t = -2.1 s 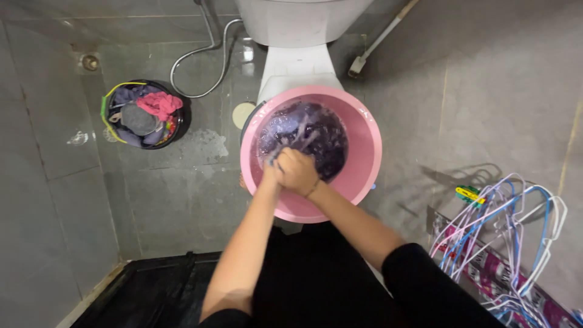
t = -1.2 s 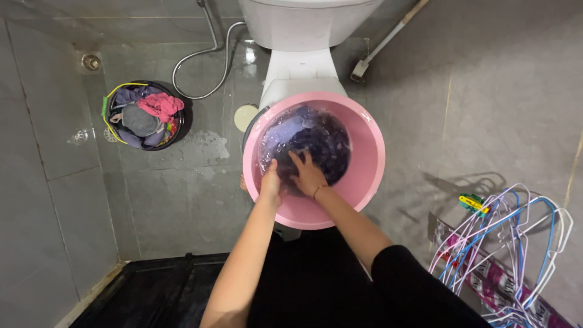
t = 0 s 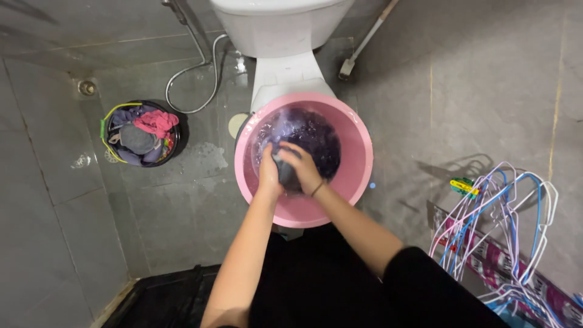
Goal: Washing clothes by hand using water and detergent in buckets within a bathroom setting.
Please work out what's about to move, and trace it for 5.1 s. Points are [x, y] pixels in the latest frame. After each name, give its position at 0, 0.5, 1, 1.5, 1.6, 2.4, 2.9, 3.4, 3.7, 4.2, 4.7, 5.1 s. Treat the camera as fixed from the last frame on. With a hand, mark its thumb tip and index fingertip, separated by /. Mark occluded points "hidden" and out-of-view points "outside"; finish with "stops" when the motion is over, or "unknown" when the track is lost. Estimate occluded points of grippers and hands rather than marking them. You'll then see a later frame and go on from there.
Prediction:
gray garment: [285, 169] [287, 177] [179, 151] [135, 127] stops
light periwinkle garment: [284, 126] [284, 126] [284, 126] [284, 126] [284, 126] [270, 151] [295, 155] [279, 139] [276, 154] [282, 148] [279, 165] [279, 132]
left hand: [270, 146]/[284, 149] [279, 153]/[283, 162] [144, 161]/[180, 153] [190, 169]/[194, 165] [202, 162]/[206, 159] [271, 146]/[286, 155] [285, 137]/[296, 140] [257, 149]/[267, 154] [261, 148]/[279, 149] [269, 135]/[282, 135] [268, 146]/[277, 147] [265, 147]/[274, 158]
right hand: [282, 154]/[278, 146] [283, 151]/[288, 158] [289, 138]/[283, 138] [307, 146]/[311, 141] [302, 141]/[306, 135] [264, 198]/[274, 194] [289, 123]/[292, 129] [286, 161]/[281, 152] [266, 195]/[269, 189] [283, 127]/[283, 130] [272, 146]/[278, 143] [288, 171]/[285, 163]

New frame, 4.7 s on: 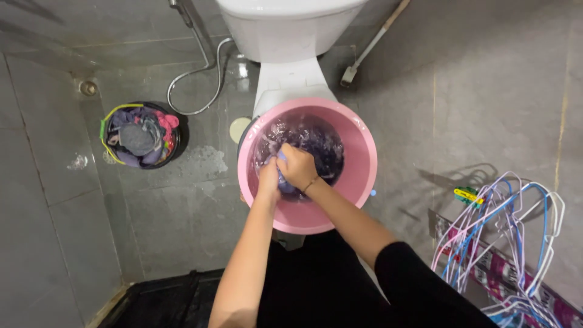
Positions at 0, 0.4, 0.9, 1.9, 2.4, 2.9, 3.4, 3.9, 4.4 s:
light periwinkle garment: [284, 173] [284, 140] [292, 170] [283, 177] [273, 161] [274, 175] [140, 115] stops
dark purple garment: hidden hidden hidden hidden hidden hidden [305, 171] [302, 171] [291, 165]
left hand: [273, 154]/[282, 155] [270, 155]/[278, 166] [280, 156]/[292, 166] [291, 153]/[300, 157] [274, 153]/[293, 153] [263, 158]/[273, 156] [147, 179]/[156, 181] [280, 166]/[279, 163] [282, 155]/[300, 163]
right hand: [278, 155]/[284, 152] [292, 180]/[290, 171] [274, 211]/[274, 207] [280, 188]/[284, 188] [272, 190]/[268, 167] [278, 152]/[278, 148] [308, 157]/[311, 151] [300, 167]/[301, 137] [278, 215]/[285, 203]

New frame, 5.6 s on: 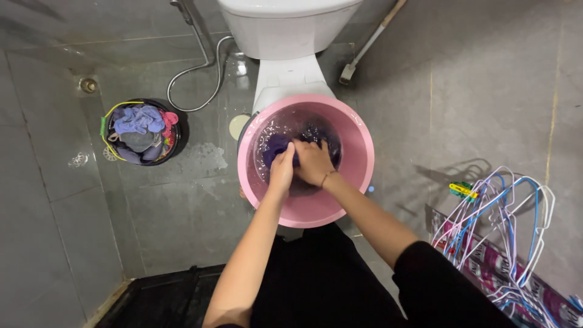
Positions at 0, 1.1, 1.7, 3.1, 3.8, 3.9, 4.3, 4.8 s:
dark purple garment: [281, 149] [300, 164] [305, 157] [317, 187] [301, 182] [306, 189] [315, 189] [295, 183]
left hand: [290, 145]/[295, 149] [293, 165]/[294, 167] [286, 156]/[297, 151] [282, 185]/[283, 174] [283, 181]/[280, 179] stops
right hand: [293, 170]/[293, 143] [290, 140]/[289, 131] [287, 172]/[293, 171] [332, 208]/[326, 197] [303, 177]/[307, 178] [325, 196]/[329, 195] [340, 190]/[339, 186] [306, 194]/[315, 191]

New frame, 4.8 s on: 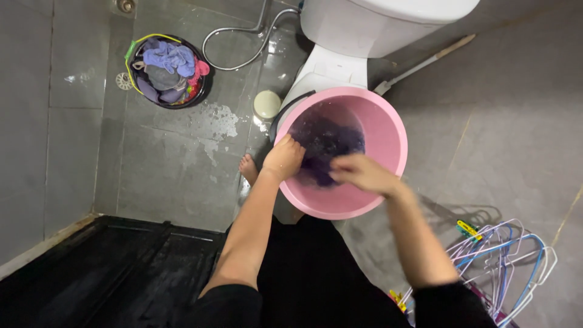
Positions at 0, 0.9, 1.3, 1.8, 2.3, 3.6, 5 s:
dark purple garment: [319, 164] [315, 166] [408, 202] [307, 160] [338, 186] [318, 154] [308, 146]
left hand: [298, 158]/[297, 156] [298, 157]/[297, 151] [298, 161]/[298, 158] [301, 165]/[299, 161] [292, 158]/[292, 157] [294, 163]/[292, 159] [286, 156]/[285, 150]
right hand: [333, 176]/[342, 177] [316, 170]/[321, 175] [486, 223]/[469, 219] [303, 165]/[305, 153] [378, 209]/[383, 207] [323, 158]/[331, 157] [305, 150]/[311, 155]

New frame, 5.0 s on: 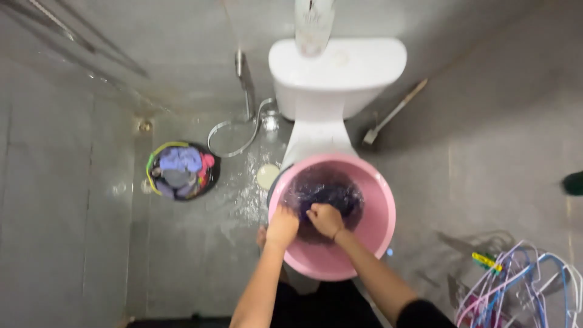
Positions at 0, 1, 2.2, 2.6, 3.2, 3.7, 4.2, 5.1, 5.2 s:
dark purple garment: [310, 208] [298, 219] [289, 201] [313, 201] [308, 191] [312, 204] [301, 211] [277, 188] [239, 176]
left hand: [293, 220]/[291, 215] [285, 227]/[283, 223] [280, 190]/[287, 198] [301, 187]/[310, 191] [299, 176]/[306, 182] [305, 181]/[311, 182] [305, 175]/[313, 182] [268, 174]/[276, 176] [221, 163]/[232, 163]
right hand: [307, 212]/[313, 215] [304, 220]/[307, 219] [287, 210]/[288, 209] [311, 172]/[315, 174] [307, 195]/[310, 186] [310, 176]/[314, 176] [294, 212]/[293, 198] [290, 175]/[293, 161] [287, 172]/[289, 153]

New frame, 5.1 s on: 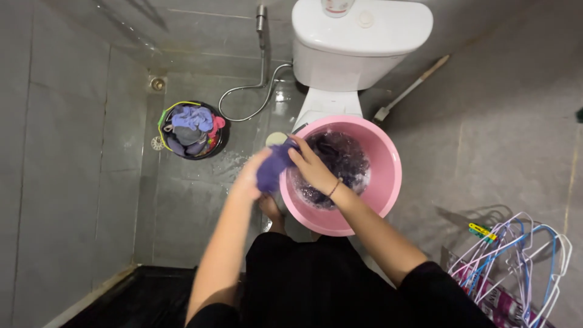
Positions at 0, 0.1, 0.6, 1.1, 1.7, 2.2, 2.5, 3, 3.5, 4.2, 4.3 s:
dark purple garment: [276, 166] [236, 152] [181, 121] stops
dark navy garment: [339, 159] [339, 159] [319, 173] [311, 178] [323, 159] [310, 142] [308, 148] [302, 162] [305, 153] [304, 149] [305, 139]
left hand: [267, 150]/[276, 152] [218, 139]/[229, 138] [206, 163]/[206, 161] [303, 184]/[302, 179] [303, 172]/[301, 174] [293, 161]/[294, 162] [290, 157]/[292, 163] [293, 150]/[305, 154] [294, 140]/[302, 148] [292, 146]/[304, 155] [287, 149]/[287, 152]
right hand: [291, 152]/[293, 137] [288, 149]/[289, 129] [334, 167]/[338, 164] [317, 197]/[322, 177] [348, 168]/[354, 166] [323, 151]/[328, 144] [306, 156]/[310, 153] [308, 143]/[312, 144] [306, 163]/[312, 156] [306, 152]/[313, 140] [307, 153]/[313, 139]

